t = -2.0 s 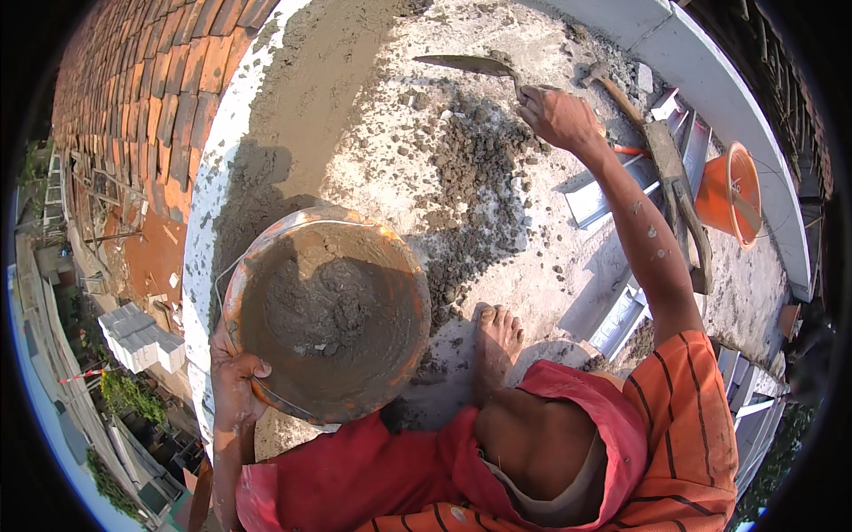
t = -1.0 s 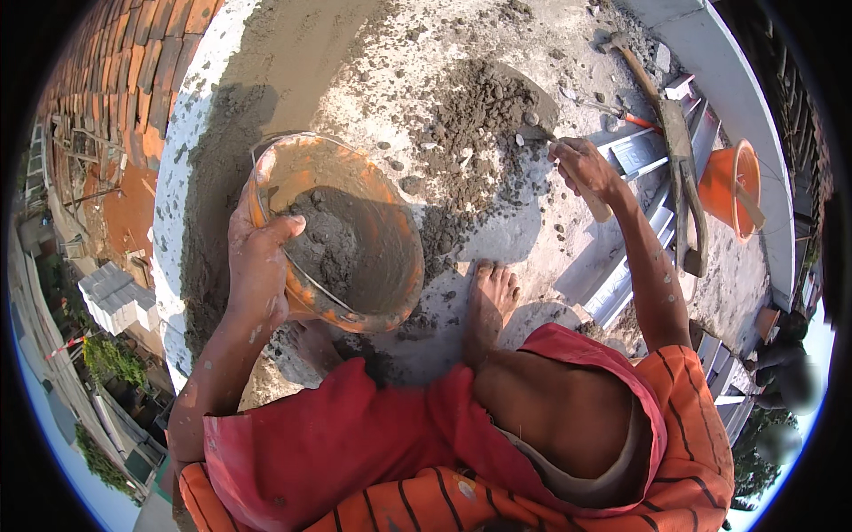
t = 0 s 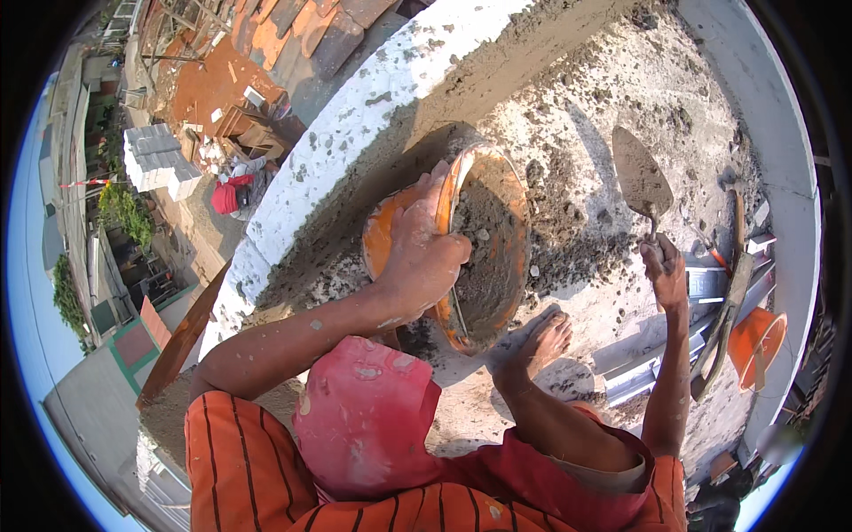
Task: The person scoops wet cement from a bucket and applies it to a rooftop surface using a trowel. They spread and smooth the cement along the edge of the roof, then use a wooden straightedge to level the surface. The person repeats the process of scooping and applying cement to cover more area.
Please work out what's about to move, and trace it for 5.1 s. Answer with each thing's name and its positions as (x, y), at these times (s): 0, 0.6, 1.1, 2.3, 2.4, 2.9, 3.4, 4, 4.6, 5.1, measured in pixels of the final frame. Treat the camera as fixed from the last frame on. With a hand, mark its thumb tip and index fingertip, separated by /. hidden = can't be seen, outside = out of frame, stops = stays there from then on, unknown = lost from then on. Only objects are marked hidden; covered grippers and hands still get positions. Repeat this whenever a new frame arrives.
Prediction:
cement-stained orange bucket: (466, 250) (390, 383) (376, 486) (451, 456) (466, 426) (457, 431) (453, 442) stops
trowel with wooden handle: (647, 197) (655, 232) (534, 279) (355, 302) (341, 318) (348, 402) (307, 378) (296, 357) (279, 346) (308, 369)
left hand: (459, 243)/(460, 170) (365, 463)/(341, 421) outside/(372, 513) (475, 500)/(460, 495) (498, 471)/(485, 470) (464, 479)/(461, 472) (450, 492)/(443, 478) (442, 491)/(435, 477) unknown
right hand: (643, 252)/(643, 248) (620, 280)/(630, 274) (542, 334)/(551, 319) (381, 312)/(376, 292) (370, 326)/(367, 315) (352, 406)/(358, 399) (334, 371)/(327, 360) (329, 368)/(326, 357) (302, 357)/(305, 347) (336, 374)/(334, 363)

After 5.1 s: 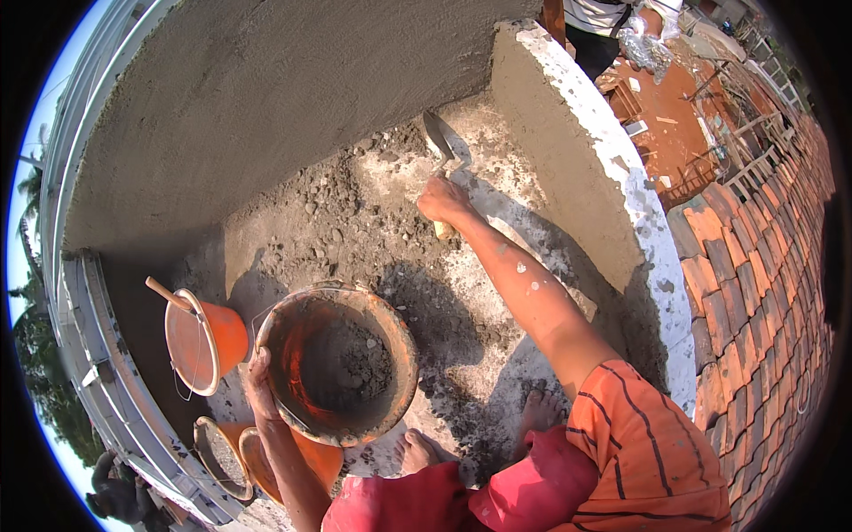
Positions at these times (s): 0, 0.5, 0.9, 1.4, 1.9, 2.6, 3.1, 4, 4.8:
cement-stained orange bucket: (335, 366) (343, 373) (333, 379) (320, 396) stops
trowel with wooden handle: (442, 154) (394, 174) (354, 204) (361, 343) (354, 373) (354, 380) (347, 391) (333, 399) (333, 399)
clear plastic bags of nails: hidden hidden hidden hidden hidden (452, 112) (452, 112) (417, 203) (245, 323)
left hand: (263, 349)/(273, 325) (269, 369)/(274, 345) (263, 378)/(263, 359) (243, 409)/(240, 392) (269, 455)/(279, 457) (277, 453)/(286, 454) (263, 417)/(249, 392) (274, 380)/(257, 373) (253, 440)/(254, 433)
right hand: (426, 193)/(435, 190) (368, 195)/(368, 202) (377, 229)/(373, 229) (430, 382)/(419, 367) (412, 423)/(408, 403) (404, 439)/(396, 417) (388, 444)/(393, 419) (422, 198)/(432, 168) (291, 343)/(276, 322)

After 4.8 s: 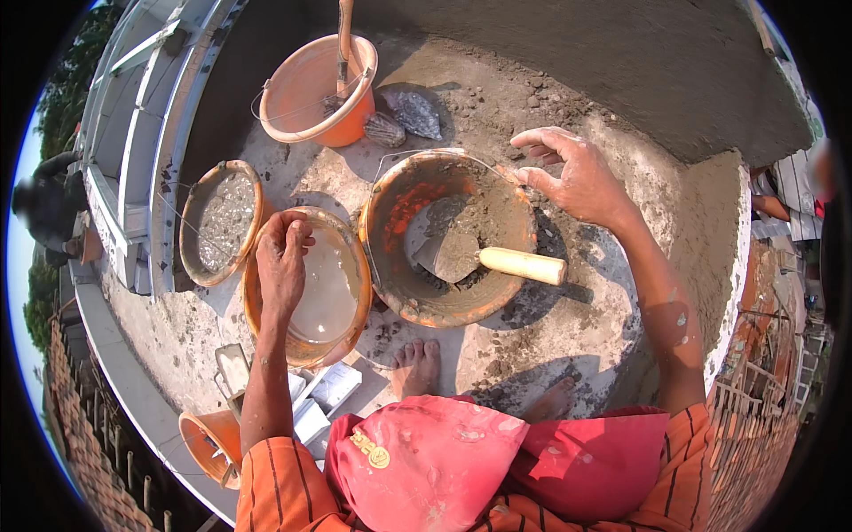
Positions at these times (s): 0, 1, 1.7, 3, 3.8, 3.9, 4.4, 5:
cement-stained orange bucket: (447, 239) (469, 244) (497, 253) (493, 240) (505, 244) (501, 239) stops
trowel with wooden handle: (470, 251) (483, 236) (497, 289) (495, 234) (516, 273) (503, 230) (503, 262) (513, 244)
left hand: (303, 226)/(303, 221) (408, 182)/(398, 195) (487, 174)/(479, 190) (462, 160)/(478, 163) (488, 163)/(493, 171) (471, 159)/(485, 170) (444, 154)/(456, 160) (449, 148)/(462, 153)
right hand: (520, 172)/(516, 144) (520, 246)/(521, 235) (517, 317)/(523, 315) (526, 265)/(525, 262) (545, 295)/(559, 281) (539, 260)/(556, 251) (539, 291)/(545, 289) (551, 281)/(563, 276)

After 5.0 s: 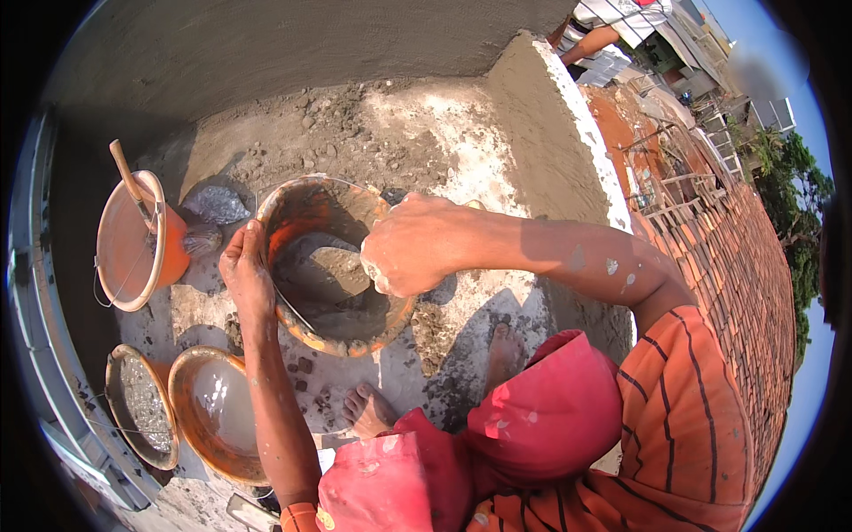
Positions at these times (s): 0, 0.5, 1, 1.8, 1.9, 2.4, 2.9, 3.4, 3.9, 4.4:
trowel with wooden handle: (342, 270) (376, 226) (555, 76) (518, 40) (520, 35) (417, 222) (388, 282) (347, 217) (334, 262) (364, 229)
left hand: (249, 221)/(265, 216) (241, 230)/(259, 225) (243, 224)/(262, 225) (238, 230)/(256, 236) (247, 224)/(265, 230) (262, 213)/(279, 210) (282, 212)/(296, 215) (259, 220)/(278, 216) (248, 222)/(264, 217) (248, 228)/(265, 221)
right hand: (400, 275)/(410, 261) (438, 253)/(444, 240) (549, 71)/(535, 71) (490, 16)/(486, 20) (495, 20)/(490, 21) (477, 254)/(466, 232) (425, 288)/(428, 275) (405, 224)/(409, 219) (407, 272)/(411, 260) (407, 277)/(410, 269)

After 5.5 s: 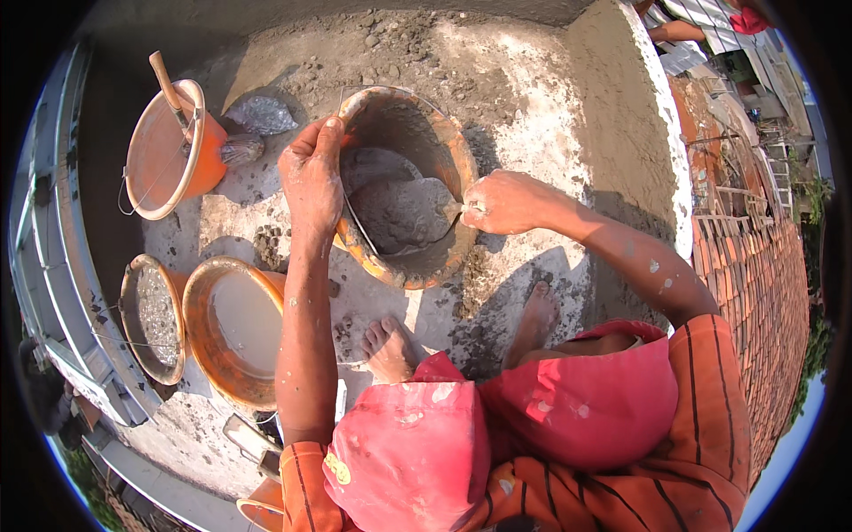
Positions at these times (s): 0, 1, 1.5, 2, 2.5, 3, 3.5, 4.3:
cement-stained orange bucket: (405, 188) (417, 194) (409, 187) (410, 190) (390, 191) (378, 189) (362, 188) (424, 184)
trowel with wooden handle: (419, 211) (414, 224) (431, 158) (422, 210) (429, 193) (438, 183) (530, 62) (439, 176)
left hand: (332, 120)/(348, 117) (355, 121)/(367, 119) (331, 118)/(347, 116) (340, 121)/(355, 119) (302, 130)/(319, 128) (284, 137)/(306, 138) (268, 140)/(290, 137) (354, 114)/(366, 113)
right hand: (474, 213)/(484, 205) (458, 226)/(474, 220) (470, 181)/(486, 171) (474, 209)/(487, 208) (474, 220)/(484, 217) (483, 216)/(491, 211) (560, 83)/(552, 94) (480, 192)/(493, 189)

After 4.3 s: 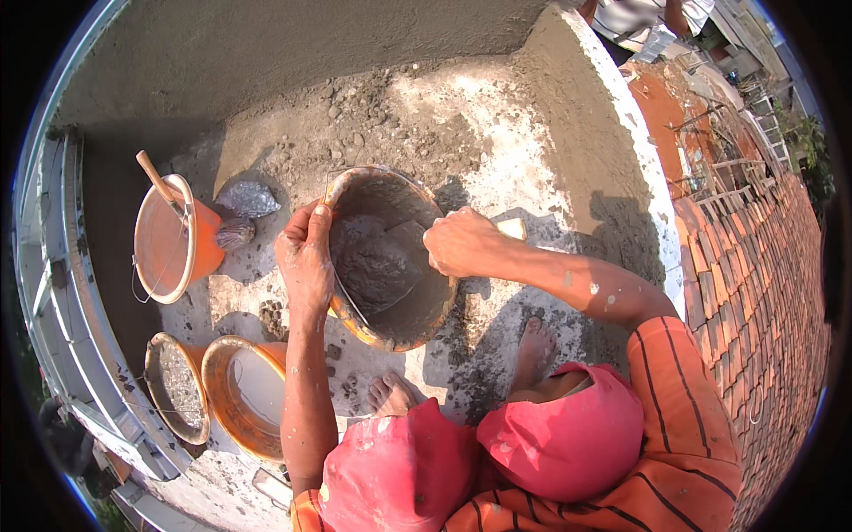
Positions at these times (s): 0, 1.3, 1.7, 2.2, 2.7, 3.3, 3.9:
cement-stained orange bucket: (386, 258) (345, 269) (380, 264) (361, 269) (334, 273) (349, 268) (373, 270)
trowel with wooden handle: (406, 242) (588, 227) (426, 243) (374, 270) (362, 250) (528, 185) (394, 293)
left hand: (311, 207)/(324, 201) (254, 238)/(272, 233) (312, 213)/(327, 207) (277, 235)/(293, 224) (241, 258)/(261, 247) (256, 240)/(273, 232) (307, 218)/(321, 213)
right hand: (446, 250)/(460, 244) (603, 254)/(601, 263) (461, 253)/(477, 241) (429, 270)/(442, 265) (427, 238)/(433, 238) (561, 209)/(562, 210) (432, 277)/(449, 269)

